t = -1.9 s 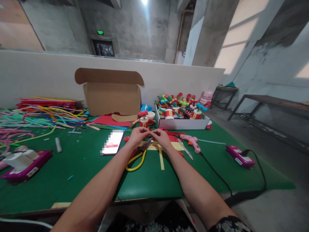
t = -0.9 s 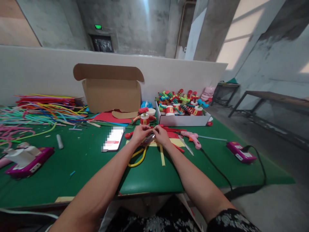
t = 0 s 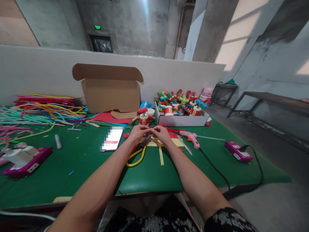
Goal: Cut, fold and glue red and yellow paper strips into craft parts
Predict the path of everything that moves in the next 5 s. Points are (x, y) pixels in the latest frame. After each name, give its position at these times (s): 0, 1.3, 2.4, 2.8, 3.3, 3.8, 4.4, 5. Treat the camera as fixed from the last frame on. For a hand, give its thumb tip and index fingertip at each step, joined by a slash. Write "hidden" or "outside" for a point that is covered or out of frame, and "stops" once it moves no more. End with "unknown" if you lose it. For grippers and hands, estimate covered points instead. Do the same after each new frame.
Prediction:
small yellow paper strip: (151, 129) (151, 129) (152, 123) (149, 125) (151, 126) (151, 125) (150, 125) (148, 123)
left hand: (154, 129)/(150, 129) (152, 129)/(151, 128) (149, 122)/(151, 123) (154, 125)/(151, 126) (153, 125)/(151, 125) (152, 126)/(151, 127) (153, 127)/(151, 127) (151, 125)/(148, 126)
right hand: (150, 129)/(152, 131) (151, 130)/(152, 131) (157, 123)/(158, 125) (152, 125)/(152, 127) (151, 126)/(152, 127) (152, 127)/(152, 127) (151, 127)/(152, 127) (187, 133)/(191, 133)

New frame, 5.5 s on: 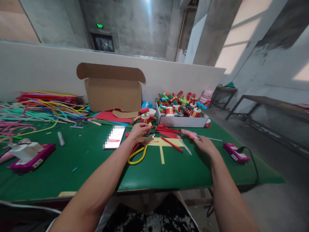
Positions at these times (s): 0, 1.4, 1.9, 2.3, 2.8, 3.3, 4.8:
pink hot glue gun: (192, 135) (165, 122) stops
right hand: (193, 139)/(195, 142) (163, 130)/(162, 127) stops

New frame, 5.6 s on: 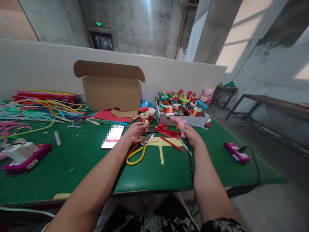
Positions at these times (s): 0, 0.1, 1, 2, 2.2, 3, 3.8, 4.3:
pink hot glue gun: (180, 121) (183, 125) (186, 130) stops
left hand: (149, 125)/(147, 124) (149, 125)/(147, 124) (149, 125)/(147, 125) (151, 126)/(148, 125) (151, 125)/(148, 124) (151, 127)/(152, 126) (150, 127)/(154, 127) (150, 126)/(155, 128)

